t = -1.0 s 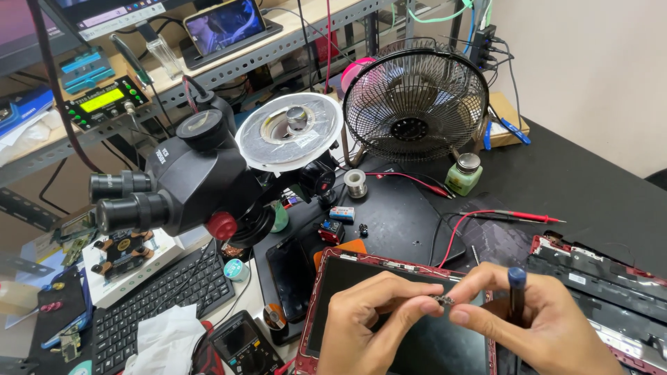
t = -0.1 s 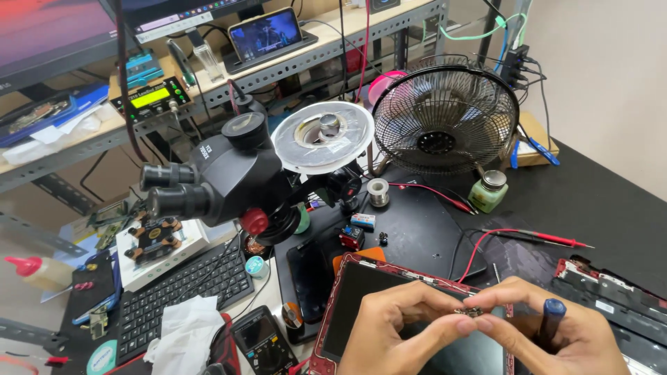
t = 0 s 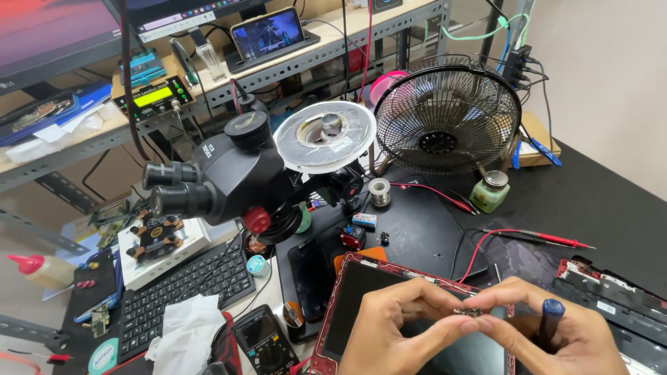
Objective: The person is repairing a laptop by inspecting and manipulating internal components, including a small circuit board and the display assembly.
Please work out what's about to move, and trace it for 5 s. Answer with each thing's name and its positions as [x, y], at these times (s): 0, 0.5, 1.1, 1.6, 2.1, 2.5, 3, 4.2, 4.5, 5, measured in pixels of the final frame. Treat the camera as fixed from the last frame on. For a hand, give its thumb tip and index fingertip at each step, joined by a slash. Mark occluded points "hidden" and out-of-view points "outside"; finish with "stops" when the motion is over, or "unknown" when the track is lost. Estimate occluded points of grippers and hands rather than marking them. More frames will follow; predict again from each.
blue-capped precision screwdriver: [547, 330] [543, 327] [539, 324] [532, 311] [538, 313] [530, 306] [525, 305] [535, 316] [541, 318] [543, 321]
left hand: [464, 321]/[459, 312] [460, 318]/[452, 310] [457, 316]/[455, 311] [453, 311]/[456, 305] [459, 324]/[450, 311] [453, 320]/[455, 309] [457, 329]/[455, 316] [457, 318]/[448, 309] stops
right hand: [486, 325]/[480, 303] [485, 323]/[479, 301] [481, 323]/[473, 303] [480, 314]/[475, 301] [481, 317]/[476, 305] [483, 309]/[476, 308] [484, 308]/[475, 317] [480, 317]/[475, 305] [487, 317]/[475, 303] [485, 324]/[475, 310]

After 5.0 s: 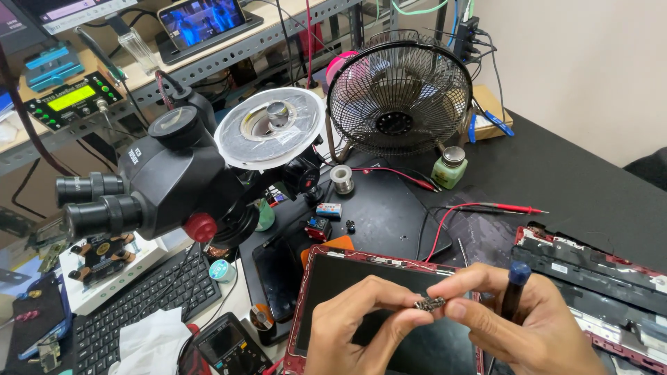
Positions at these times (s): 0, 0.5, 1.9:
blue-capped precision screwdriver: [511, 297] [509, 301] [511, 318]
left hand: [423, 313]/[412, 301] [409, 309]/[415, 317] [419, 310]/[414, 294]
right hand: [456, 306]/[446, 293] [453, 309]/[445, 297] [445, 320]/[440, 301]

